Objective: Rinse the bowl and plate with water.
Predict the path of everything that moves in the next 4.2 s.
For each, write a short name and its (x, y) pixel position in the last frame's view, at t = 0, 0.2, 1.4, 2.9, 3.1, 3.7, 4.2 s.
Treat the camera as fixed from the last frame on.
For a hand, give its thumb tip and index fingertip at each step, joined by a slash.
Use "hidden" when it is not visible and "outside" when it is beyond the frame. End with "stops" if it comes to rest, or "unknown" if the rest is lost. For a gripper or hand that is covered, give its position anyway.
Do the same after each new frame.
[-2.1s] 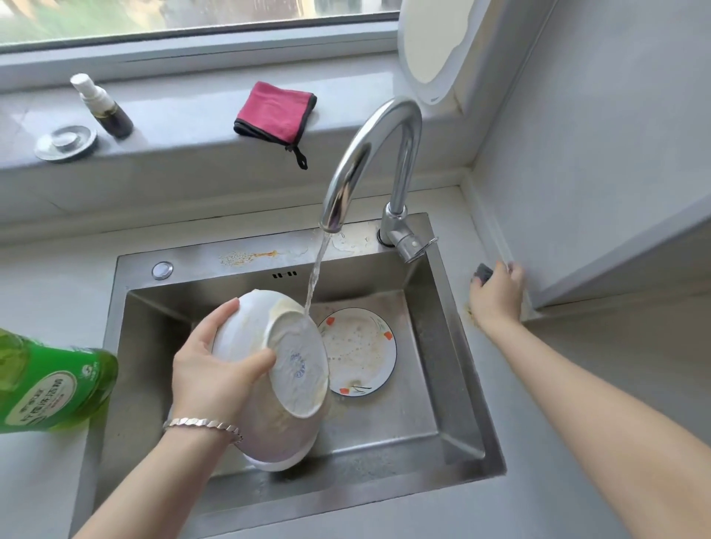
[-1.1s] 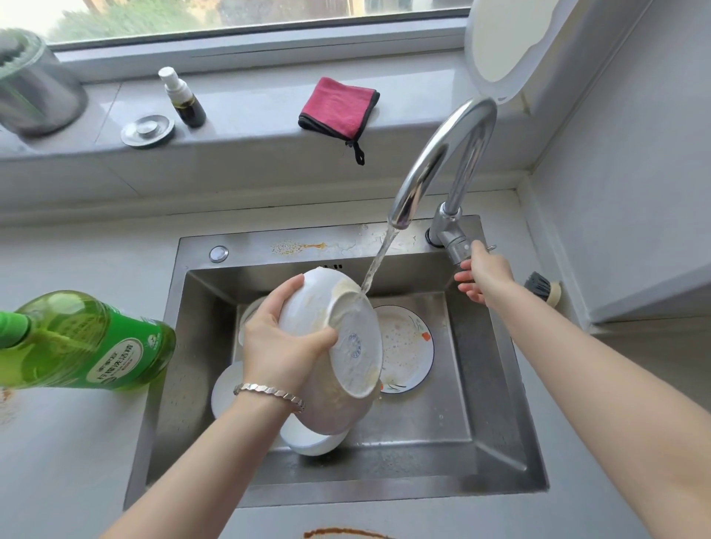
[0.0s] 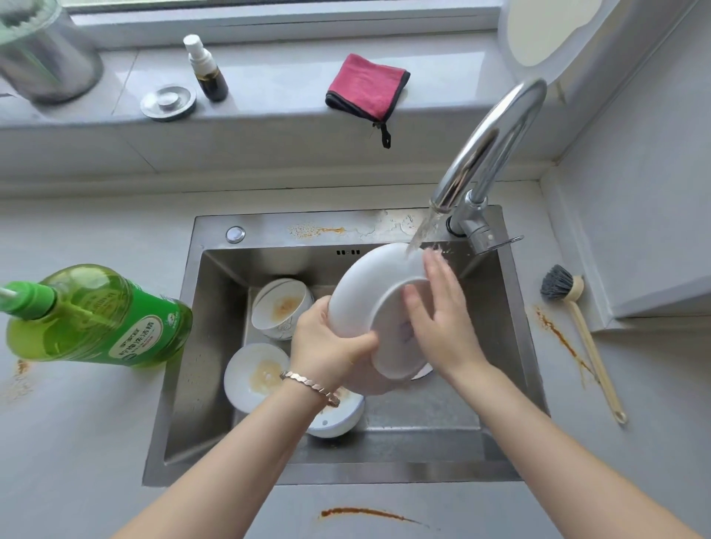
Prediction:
white floral plate with dark rim: (383, 318) (366, 329) (388, 307) (389, 332) (396, 319) (391, 343) (402, 314)
left hand: (376, 334)/(360, 312) (364, 333)/(347, 316) (338, 293)/(333, 300) (348, 326)/(346, 296) (336, 305)/(342, 303) (320, 305)/(334, 316) (335, 322)/(347, 329)
right hand: (402, 279)/(420, 245) (358, 290)/(350, 249) (414, 298)/(437, 274) (445, 344)/(434, 321) (459, 326)/(454, 296) (446, 349)/(436, 318) (462, 285)/(457, 250)

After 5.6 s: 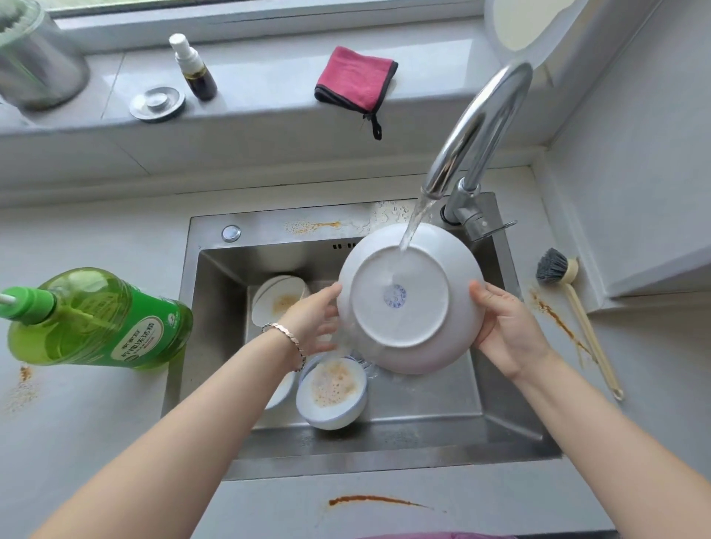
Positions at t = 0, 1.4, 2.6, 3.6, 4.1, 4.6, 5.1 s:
white floral plate with dark rim: (410, 298) (391, 324) (318, 320) (444, 324) (431, 313) (422, 324) (422, 324)
white floral plate with blue rim: hidden hidden (403, 325) (588, 372) (572, 366) (531, 369) (422, 337)
left hand: (345, 285)/(354, 293) (385, 312)/(357, 292) (311, 343)/(303, 326) (428, 338)/(423, 327) (423, 344)/(422, 346) (423, 349)/(424, 343) (360, 343)/(368, 328)
right hand: (468, 286)/(446, 278) (426, 330)/(417, 332) (429, 353)/(431, 349) (661, 407)/(665, 396) (639, 397)/(643, 389) (593, 396)/(598, 388) (483, 355)/(485, 348)

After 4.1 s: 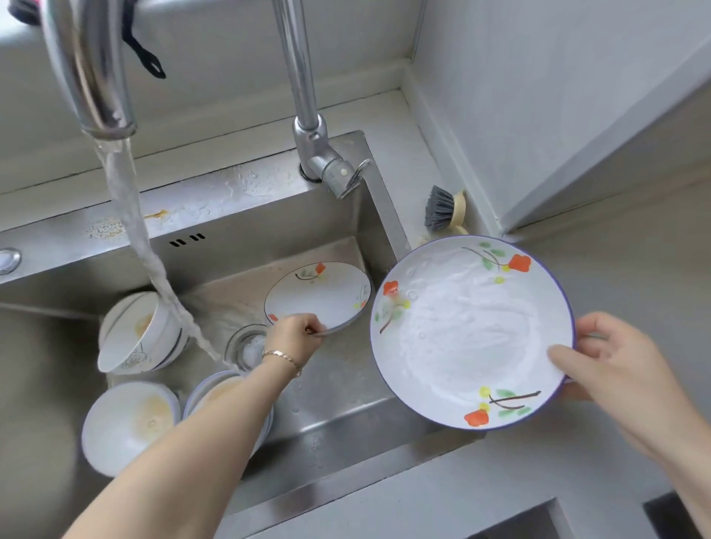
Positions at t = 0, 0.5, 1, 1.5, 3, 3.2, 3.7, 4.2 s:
white floral plate with dark rim: (318, 298) (280, 317) stops
white floral plate with blue rim: (472, 331) (425, 348) (251, 360) (189, 353) (118, 353) (132, 390) (38, 418) (149, 334)
left hand: (323, 335)/(322, 338) (318, 344)/(319, 336) (160, 394)/(164, 370) (87, 400)/(79, 368) (74, 415)/(77, 379) (49, 458)/(65, 415) outside (71, 328)/(119, 327)
right hand: (549, 352)/(551, 344) (499, 366)/(500, 357) (343, 361)/(342, 351) (108, 372)/(154, 275) (204, 309)/(108, 268) (223, 350)/(167, 312) (77, 477)/(98, 471) (199, 330)/(225, 298)

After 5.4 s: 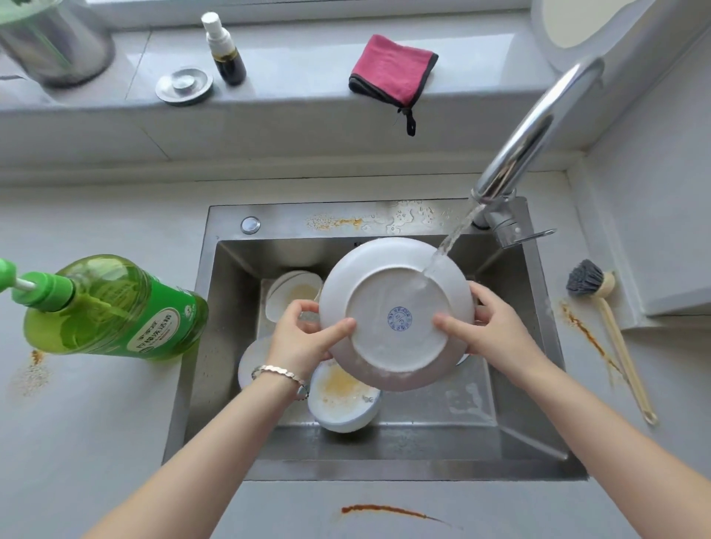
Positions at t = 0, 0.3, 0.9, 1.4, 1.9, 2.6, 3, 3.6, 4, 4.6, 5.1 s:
white floral plate with blue rim: (396, 313) (450, 327) (398, 341) (397, 340) (429, 325) (464, 352) (439, 326) (440, 334) stops
white bowl with blue flowers: (344, 397) (344, 397) (344, 397) (344, 397) (344, 397) (344, 397) (344, 397) (344, 397) (343, 390) (333, 389) (325, 381)
left hand: (353, 322)/(328, 308) (414, 326)/(380, 311) (323, 300)/(337, 332) (347, 344)/(346, 297) (312, 360)/(313, 353) (326, 366)/(330, 361) (334, 361)/(339, 357) (320, 383)/(328, 376) (293, 400)/(299, 392) (294, 399)/(298, 373) (265, 392)/(264, 372)
right hand: (434, 318)/(443, 290) (488, 337)/(500, 309) (426, 368)/(434, 335) (477, 360)/(435, 335) (476, 338)/(475, 296) (502, 354)/(510, 334) (467, 351)/(477, 336) (464, 370)/(473, 358) (359, 394)/(372, 395) (370, 409)/(367, 356) (336, 358)/(346, 322)

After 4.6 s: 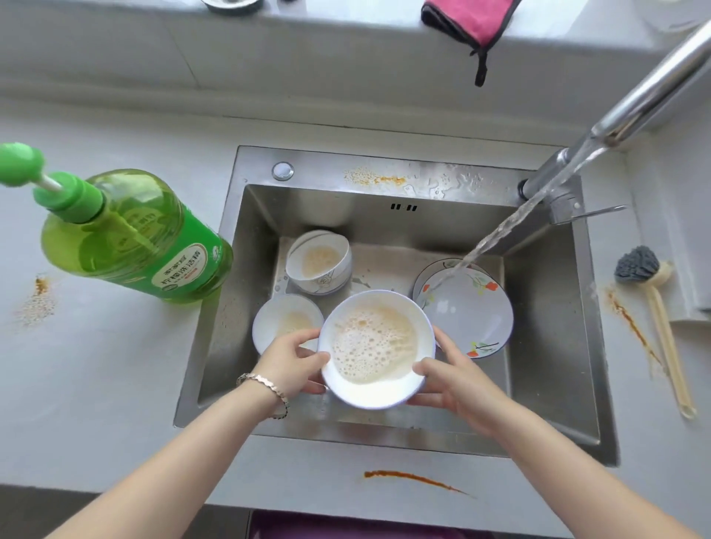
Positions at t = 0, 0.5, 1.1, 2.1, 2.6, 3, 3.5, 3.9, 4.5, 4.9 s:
white bowl with blue flowers: (375, 349) (381, 331) (475, 326) (429, 274) (399, 298) (460, 269) (484, 271) (444, 258) (531, 259) (493, 279)
left hand: (326, 357)/(330, 331) (300, 345)/(297, 325) (366, 319)/(364, 303) (393, 266)/(393, 236) (365, 266)/(364, 291) (418, 226)/(430, 235) (468, 251)/(445, 232) (426, 233)/(410, 224) (505, 235)/(471, 216) (433, 227)/(429, 264)
right hand: (413, 373)/(407, 320) (389, 314)/(397, 278) (515, 323)/(514, 295) (473, 386)/(444, 331) (416, 334)/(419, 319) (511, 257)/(488, 250) (538, 248)/(517, 243) (470, 254)/(465, 235) (579, 268)/(556, 238) (506, 321)/(543, 242)

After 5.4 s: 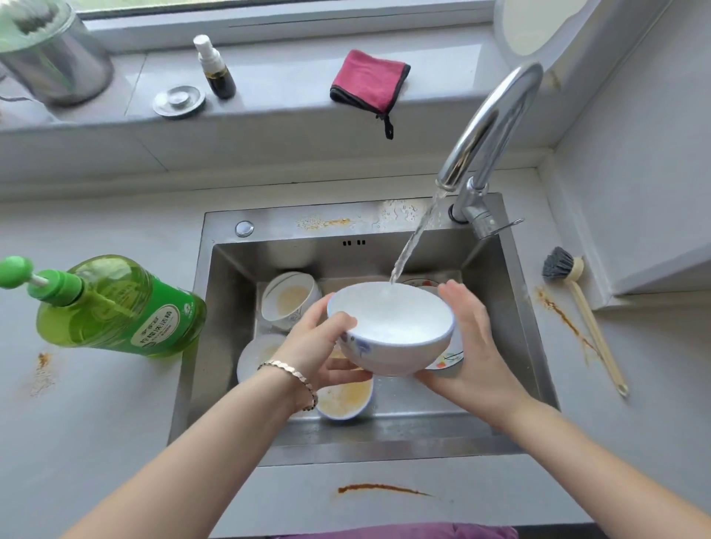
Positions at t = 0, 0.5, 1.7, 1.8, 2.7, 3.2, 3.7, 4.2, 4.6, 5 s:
white bowl with blue flowers: (391, 327) (392, 299) (453, 356) (444, 339) (428, 322) (428, 322) (428, 322) (428, 322) hidden hidden
white bowl with blue rim: (342, 390) (342, 390) (342, 390) (342, 390) (342, 390) (334, 378) (344, 368) (357, 353) (391, 301) (393, 290)
left hand: (354, 324)/(357, 296) (357, 303)/(335, 260) (319, 367)/(324, 364) (321, 364)/(326, 361) (310, 364)/(315, 357) (273, 374)/(278, 369) (270, 374)/(276, 368) (301, 348)/(300, 344) (368, 314)/(356, 281) (365, 302)/(356, 268)
right hand: (406, 367)/(427, 289) (421, 331)/(413, 300) (453, 345)/(469, 322) (461, 333)/(476, 328) (445, 361)/(456, 359) (366, 389)/(358, 383) (384, 374)/(382, 340) (407, 331)/(401, 300) (440, 322)/(424, 316) (397, 303)/(394, 288)

